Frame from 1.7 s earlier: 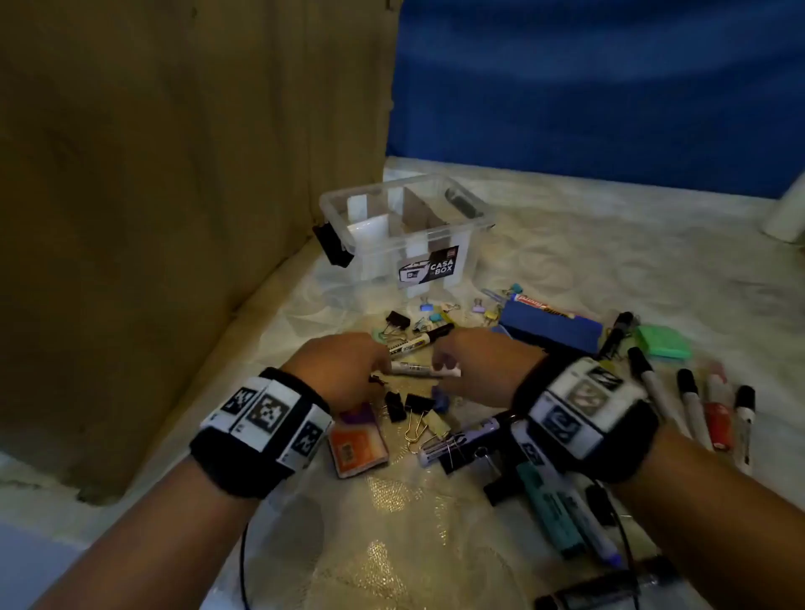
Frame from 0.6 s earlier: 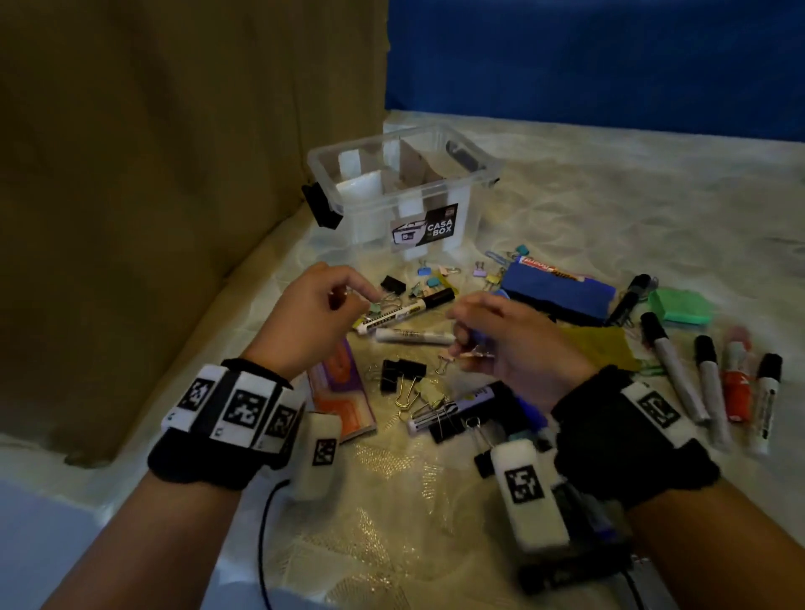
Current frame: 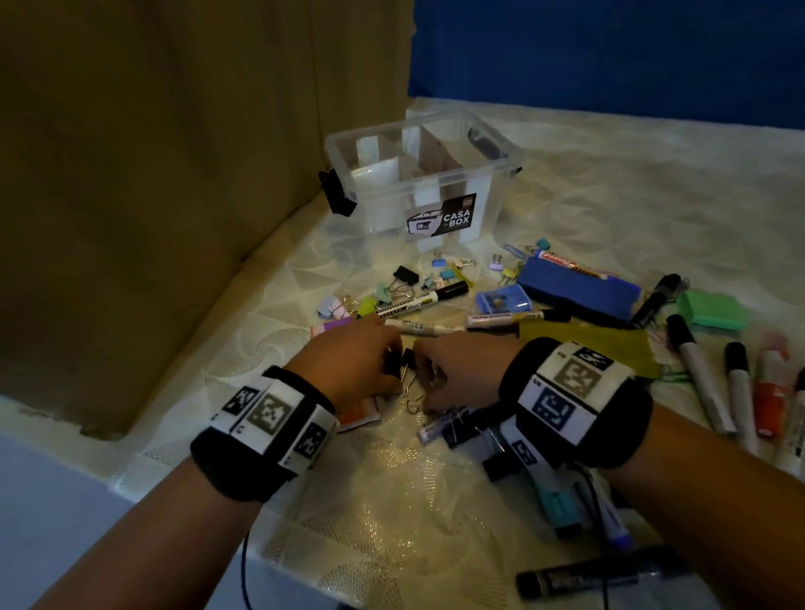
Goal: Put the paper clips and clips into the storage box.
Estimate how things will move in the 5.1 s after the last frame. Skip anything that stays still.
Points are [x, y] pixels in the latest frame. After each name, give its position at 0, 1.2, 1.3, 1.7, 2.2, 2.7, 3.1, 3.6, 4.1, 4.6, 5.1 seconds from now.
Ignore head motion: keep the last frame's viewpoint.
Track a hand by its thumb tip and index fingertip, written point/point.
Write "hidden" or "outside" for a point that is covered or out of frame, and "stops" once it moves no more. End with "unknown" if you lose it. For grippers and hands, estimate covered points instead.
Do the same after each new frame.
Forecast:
black binder clip: [392, 362] [420, 362] [418, 363] [384, 338] [338, 291] hidden hidden hidden hidden hidden hidden
pale yellow binder clip: hidden [504, 331] [498, 294] [390, 110] hidden hidden hidden hidden hidden hidden hidden
periwinkle binder clip: hidden [521, 330] [517, 296] [396, 123] hidden hidden hidden hidden hidden hidden hidden
left hand: [406, 380]/[403, 351] [431, 359]/[406, 343] [428, 357]/[409, 343] [399, 334]/[383, 326] [356, 301]/[343, 282] [364, 173]/[354, 162] [373, 164]/[374, 153] [364, 200]/[367, 203] [340, 293]/[353, 292] [363, 279]/[357, 282] [327, 242]/[336, 236]
right hand: [419, 395]/[423, 377] [483, 351]/[494, 322] [477, 315]/[490, 286] [376, 121]/[387, 84] [380, 99]/[387, 106] [472, 166]/[498, 147] [468, 168]/[499, 146] [479, 183]/[498, 149] [438, 280]/[439, 282] [438, 227]/[459, 223] [399, 268]/[404, 259]

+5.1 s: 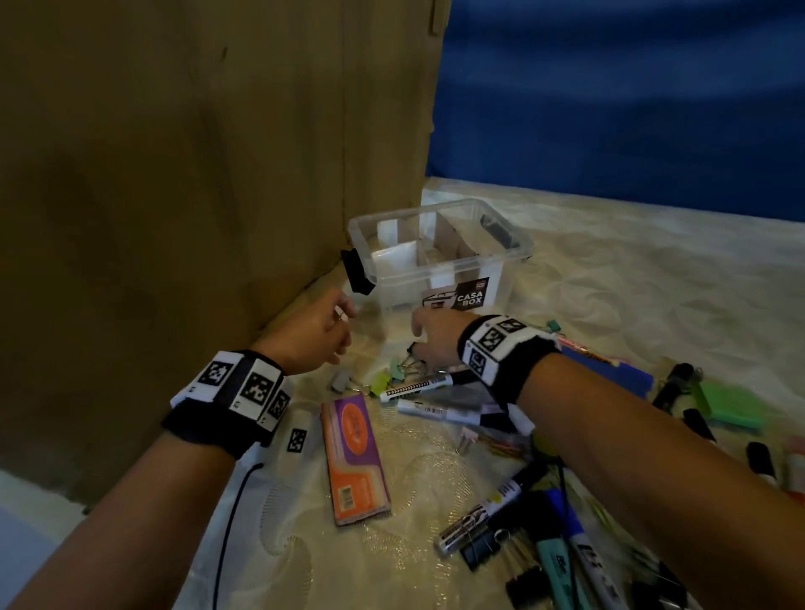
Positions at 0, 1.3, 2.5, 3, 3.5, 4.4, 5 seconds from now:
black binder clip: [414, 350] hidden [468, 232] hidden hidden hidden hidden
lavender binder clip: [340, 381] [340, 266] hidden hidden hidden hidden hidden
mint green binder clip: [396, 372] [395, 361] [447, 231] hidden hidden hidden hidden
lime green binder clip: [380, 384] [380, 384] [380, 384] [380, 384] [380, 384] [380, 384] [378, 365]
left hand: [346, 321]/[355, 316] [354, 277]/[345, 250] [370, 239]/[368, 222] unknown
right hand: [413, 346]/[418, 336] [397, 371]/[396, 348] [445, 237]/[454, 242] unknown

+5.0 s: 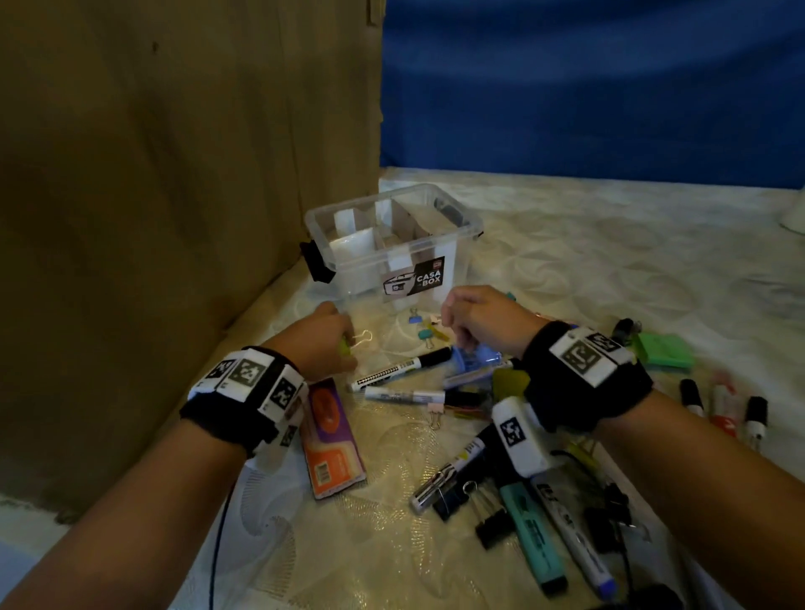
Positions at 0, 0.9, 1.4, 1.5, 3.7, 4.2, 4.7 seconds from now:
lime green binder clip: [345, 348] [375, 330] hidden hidden hidden hidden hidden
small pink binder clip: [435, 409] [449, 413] [509, 313] [504, 309] hidden hidden hidden
left hand: [354, 358]/[354, 340] [384, 331]/[387, 338] [425, 338]/[431, 327] [424, 335]/[431, 325] [347, 202]/[338, 208] [371, 199]/[368, 197] [443, 318]/[449, 310]
right hand: [450, 311]/[445, 327] [444, 417]/[436, 400] [502, 291]/[495, 300] [488, 288]/[487, 294] [441, 226]/[438, 232] [484, 315]/[480, 314] [480, 334]/[480, 329]

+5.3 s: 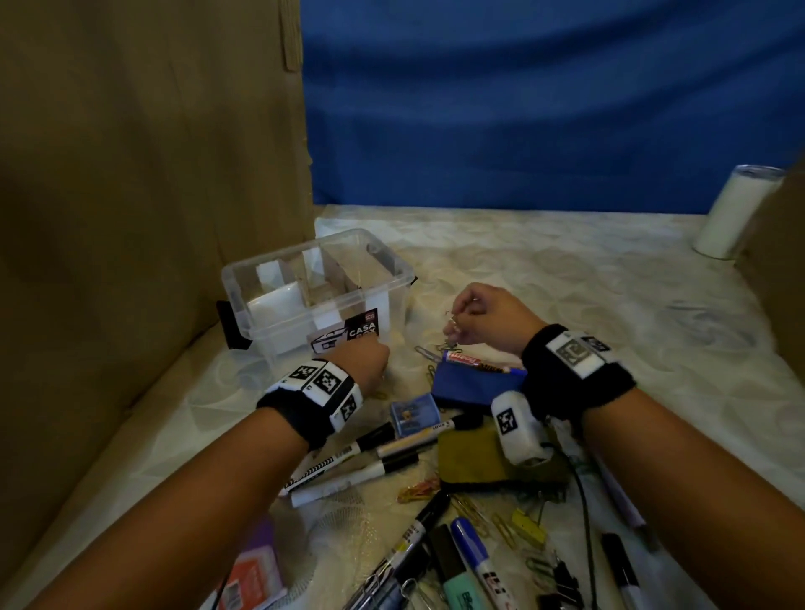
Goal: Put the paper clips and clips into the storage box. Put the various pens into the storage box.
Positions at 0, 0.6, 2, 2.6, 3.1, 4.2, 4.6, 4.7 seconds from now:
blue pencil sharpener: [415, 415] [415, 415] [415, 415] [415, 415] [415, 415] [415, 415] [404, 403] [403, 405]
beige marker with black cap: [428, 435] [428, 435] [428, 435] [428, 435] [428, 435] [428, 435] [400, 440] [400, 442]
left hand: [372, 370]/[378, 363] [350, 365]/[343, 370] [349, 406]/[344, 390] [331, 392]/[333, 384] [330, 411]/[335, 404] [412, 398]/[429, 382] [383, 432]/[409, 423] [391, 416]/[413, 415]
right hand: [452, 319]/[458, 316] [442, 345]/[448, 343] [392, 254]/[381, 229] [275, 263]/[256, 236] [390, 298]/[383, 278] [533, 421]/[529, 403] [527, 403]/[503, 382] [519, 406]/[489, 384]

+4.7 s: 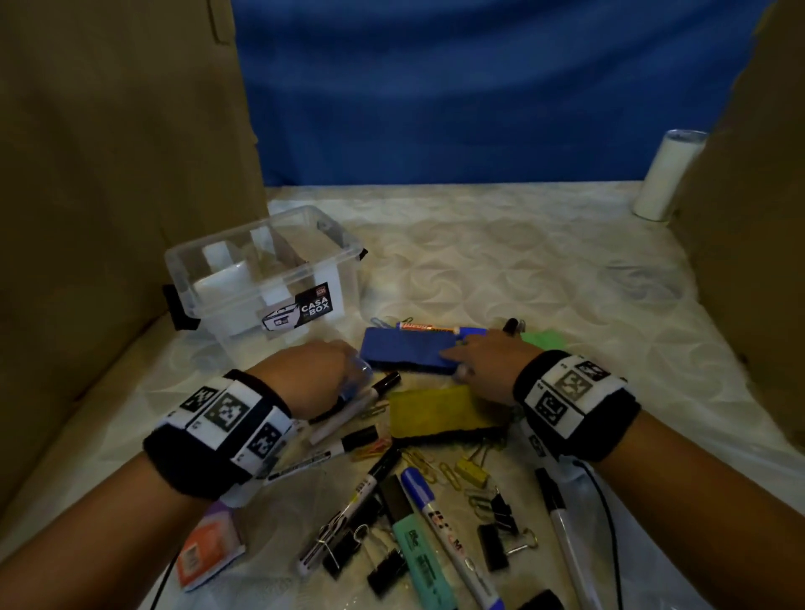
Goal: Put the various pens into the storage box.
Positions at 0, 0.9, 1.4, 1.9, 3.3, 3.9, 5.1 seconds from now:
blue whiteboard eraser: [410, 348] [355, 341] stops
yellow whiteboard eraser: [447, 413] [441, 382] [421, 373] hidden [416, 376] stops
blue pencil sharpener: [357, 374] [319, 378] stops
bright yellow binder clip: [472, 472] [472, 472] [472, 472] [481, 449] hidden hidden [385, 245]
black binder clip: [503, 514] [503, 514] [503, 514] [503, 514] [508, 525] [531, 409] [376, 285]
black binder clip: [492, 547] [492, 547] [492, 547] [492, 547] [492, 547] [492, 547] [211, 314]
left hand: [344, 383]/[367, 382] [430, 413]/[432, 373] [397, 373]/[415, 352] [470, 389]/[479, 378] [385, 366]/[412, 371] [495, 498]/[475, 485] [226, 322]/[222, 303]
right hand: [465, 364]/[439, 348] [524, 378]/[513, 361] [509, 437]/[484, 423] [483, 467]/[465, 433] [487, 498]/[475, 472] [531, 382]/[516, 395] [362, 259]/[364, 258]

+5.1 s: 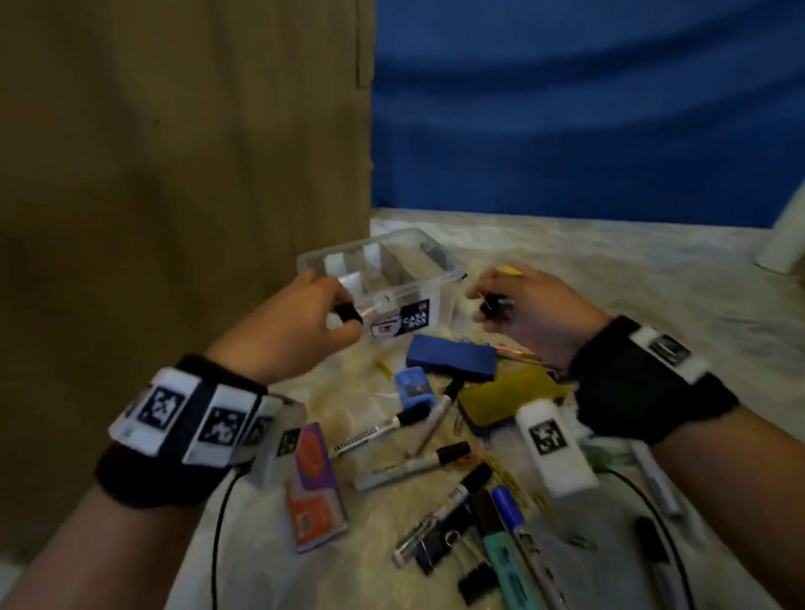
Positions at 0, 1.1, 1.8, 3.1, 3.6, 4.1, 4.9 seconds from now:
black binder clip: [477, 582] [477, 582] [477, 582] [527, 556] [513, 549] [523, 557] [493, 460]
black binder clip: [433, 551] [433, 551] [433, 551] [429, 562] [443, 550] [456, 539] [357, 396]
left hand: [364, 322]/[359, 306] [327, 264]/[335, 261] [449, 546]/[468, 504] [437, 571]/[458, 541] [410, 559]/[451, 531] [449, 511]/[472, 499] [376, 415]/[393, 383]
right hand: [482, 281]/[486, 280] [339, 259]/[333, 265] [486, 576]/[491, 537] [501, 570]/[513, 542] [498, 541]/[502, 561] [497, 566]/[500, 552] [459, 459]/[465, 462]

